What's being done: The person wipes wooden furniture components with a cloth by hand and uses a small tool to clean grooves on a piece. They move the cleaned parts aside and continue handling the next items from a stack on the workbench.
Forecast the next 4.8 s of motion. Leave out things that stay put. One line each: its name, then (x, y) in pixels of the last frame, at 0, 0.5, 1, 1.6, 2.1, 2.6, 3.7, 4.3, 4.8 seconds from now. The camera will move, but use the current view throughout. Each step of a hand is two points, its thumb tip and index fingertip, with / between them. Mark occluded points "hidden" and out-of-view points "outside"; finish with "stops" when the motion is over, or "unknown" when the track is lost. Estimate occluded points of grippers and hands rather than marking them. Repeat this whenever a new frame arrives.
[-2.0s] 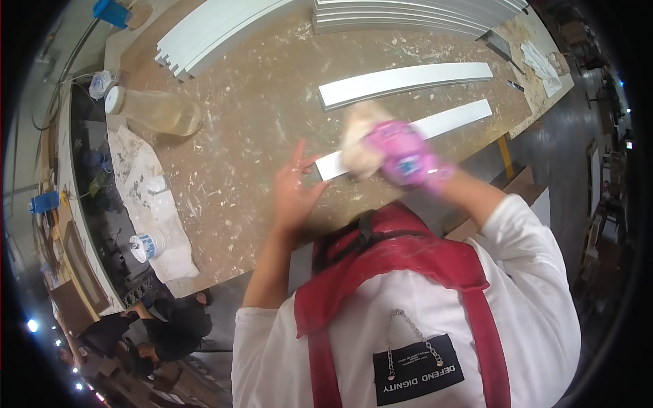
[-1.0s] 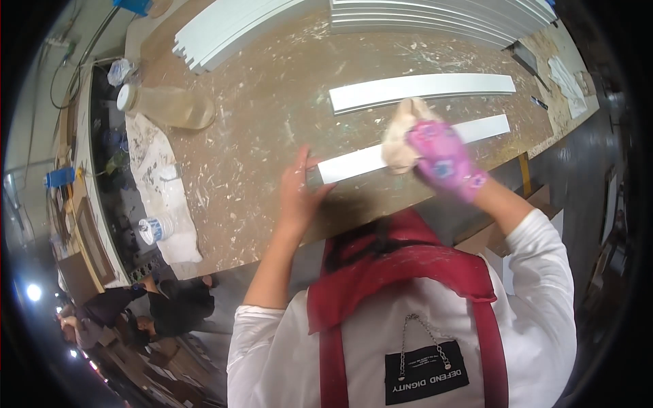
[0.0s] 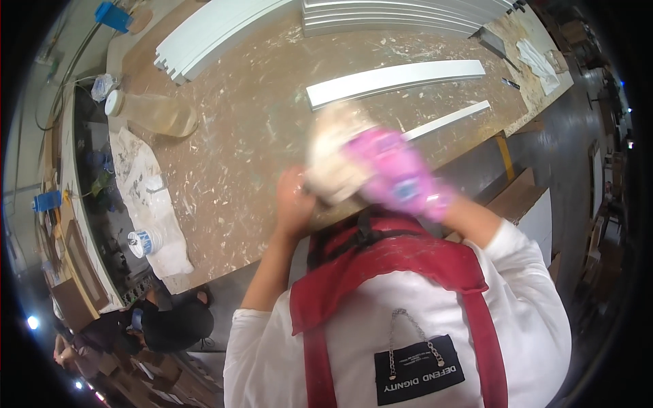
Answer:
white grooved wooden strip: (408, 136) (401, 144) (396, 137) (384, 127) (379, 131) (397, 135) (374, 142) (347, 177) (318, 150)
beige wiping cloth: (335, 151) (402, 128) (477, 96) (447, 138) (436, 106) (323, 201) (384, 150) (468, 108) (433, 120)
left hand: (321, 190)/(318, 173) (317, 183)/(311, 174) (308, 187)/(301, 178) (284, 167)/(294, 170) (291, 188)/(294, 189) (277, 200)/(281, 189) (252, 191)/(238, 182) (301, 232)/(297, 228) (264, 189)/(296, 216)
right hand: (362, 174)/(351, 155) (409, 149)/(402, 133) (478, 113)/(474, 99) (442, 157)/(443, 147) (435, 114)/(438, 99) (324, 240)/(297, 231) (374, 139)/(375, 137) (479, 107)/(476, 95) (429, 123)/(433, 124)

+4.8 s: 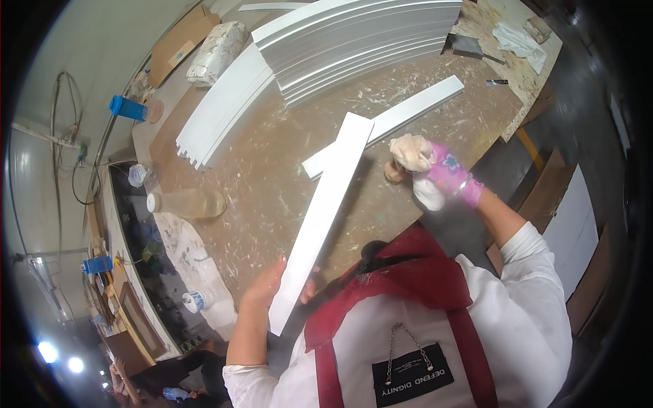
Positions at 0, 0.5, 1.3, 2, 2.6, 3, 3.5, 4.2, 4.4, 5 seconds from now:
white grooved wooden strip: (321, 214) (322, 209) (330, 219) (288, 207) (288, 169) (282, 160) (285, 166) (294, 175) (293, 172) (291, 170)
beige wiping cloth: (413, 163) (413, 165) (424, 145) stops
left hand: (282, 254)/(315, 270) (283, 256)/(318, 270) (276, 247)/(288, 270) (239, 206)/(221, 215) (294, 202)/(303, 177) (288, 159)/(288, 153) (287, 161)/(288, 157) (290, 167)/(302, 159) stops
right hand: (412, 165)/(417, 165) (410, 165)/(410, 164) (412, 161)/(391, 157) (406, 159)/(385, 170) (414, 173)/(385, 172) (396, 211)/(377, 198) (401, 196)/(371, 201) (387, 225)/(362, 223) stops

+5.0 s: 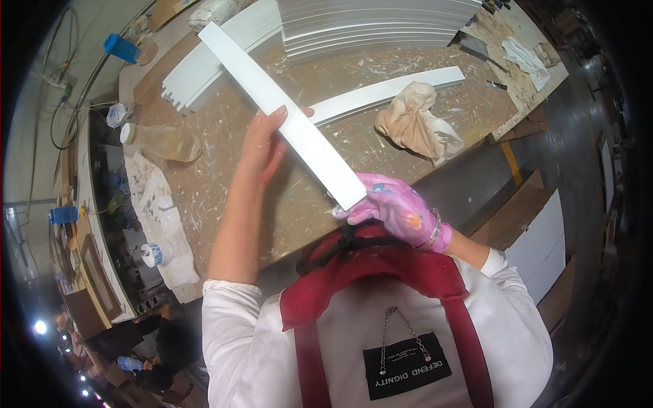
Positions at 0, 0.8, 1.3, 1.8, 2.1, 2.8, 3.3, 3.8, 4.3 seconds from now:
white grooved wooden strip: (283, 112) (281, 105) (252, 121) (261, 166) (265, 181) (263, 180) (263, 182) (263, 176) (270, 196)
small utility blade: (497, 85) (497, 85) (497, 85) (497, 85) (494, 83) (493, 82) (491, 73) (351, 196) (328, 249)
left hand: (282, 106)/(294, 105) (284, 104)/(288, 100) (253, 123)/(258, 121) (269, 168)/(269, 169) (274, 186)/(256, 181) (334, 252)/(325, 232) (324, 248)/(310, 231) (328, 234)/(312, 213) (323, 262)/(302, 240)
right hand: (372, 185)/(345, 178) (366, 173)/(338, 181) (504, 98)/(503, 91) (495, 85)/(495, 79) (495, 83)/(497, 82) (497, 80)/(498, 77) (491, 66)/(486, 58) (361, 190)/(361, 192) (337, 238)/(336, 233)

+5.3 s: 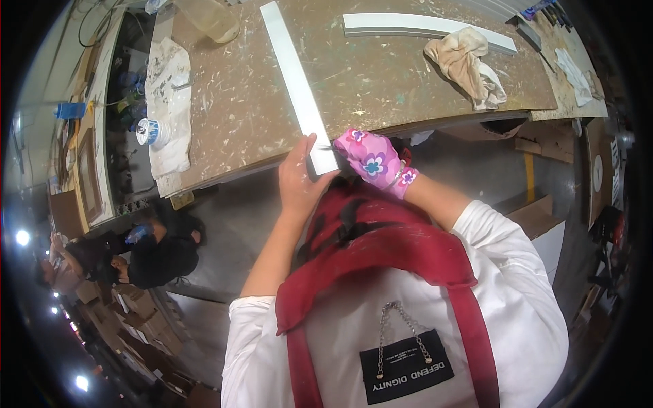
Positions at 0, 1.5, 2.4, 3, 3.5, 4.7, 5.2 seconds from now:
white grooved wooden strip: (297, 87) (296, 86) (298, 86) (296, 86) (295, 87) (427, 42) (444, 40)
beige wiping cloth: (465, 65) (465, 65) (465, 65) (465, 65) (465, 65) (450, 74) (537, 57)
small utility blade: (329, 147) hidden (343, 134) (354, 147) (364, 158) (564, 89) (564, 89)
left hand: (333, 172)/(303, 137) (333, 172)/(303, 137) (335, 169)/(307, 134) (334, 171)/(302, 133) (325, 185)/(318, 144) (464, 54)/(463, 17) (466, 59)/(477, 29)
right hand: (348, 156)/(342, 148) (358, 170)/(352, 165) (355, 142)/(355, 139) (357, 167)/(353, 162) (389, 163)/(382, 157) (459, 90)/(453, 68) (524, 64)/(518, 43)

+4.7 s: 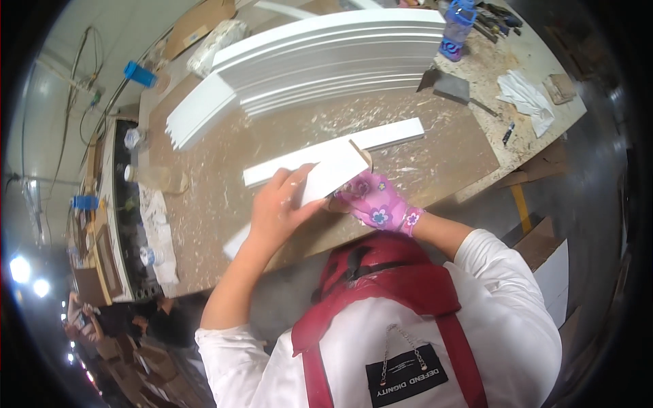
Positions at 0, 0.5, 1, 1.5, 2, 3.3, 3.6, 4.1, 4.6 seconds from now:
white grooved wooden strip: (296, 194) (296, 199) (385, 174) (388, 171) (447, 140) (465, 144) (464, 148) stops
beige wiping cloth: (347, 194) (459, 119) (459, 119) (459, 113) (444, 114) stops
left hand: (319, 203)/(309, 166) (332, 198)/(331, 168) (404, 190)/(402, 155) (408, 182)/(400, 147) (460, 145)/(453, 108) (490, 138)/(491, 125) (483, 144)/(485, 129) (485, 149)/(490, 133) (491, 151)/(492, 137)
right hand: (355, 210)/(343, 193) (402, 174)/(406, 138) (438, 161)/(434, 153) (460, 129)/(470, 101) (477, 150)/(473, 144) (488, 137)/(479, 129) (497, 128)/(486, 116) (444, 12)/(444, 10) (435, 12)/(437, 10)

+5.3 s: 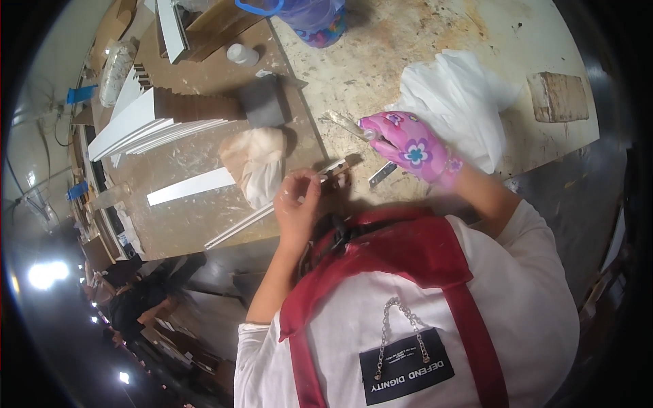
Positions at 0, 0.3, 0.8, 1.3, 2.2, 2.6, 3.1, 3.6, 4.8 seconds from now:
small glue bottle: (369, 132) (365, 124) (349, 168) (342, 172) (336, 173) (333, 173) (333, 173) (336, 173) (342, 171)
left hand: (316, 180)/(311, 176) (317, 184)/(315, 180) (312, 191)/(312, 189) (312, 192)/(311, 192) (311, 191)/(308, 192) (310, 192)/(308, 193) (309, 190)/(307, 192) (309, 189)/(308, 192) (311, 187)/(313, 187)
right hand: (378, 140)/(367, 124) (375, 140)/(362, 110) (370, 177)/(350, 156) (362, 172)/(339, 160) (360, 167)/(341, 163) (352, 165)/(347, 163) (346, 165)/(346, 161) (347, 165)/(355, 163) (364, 168)/(362, 165)

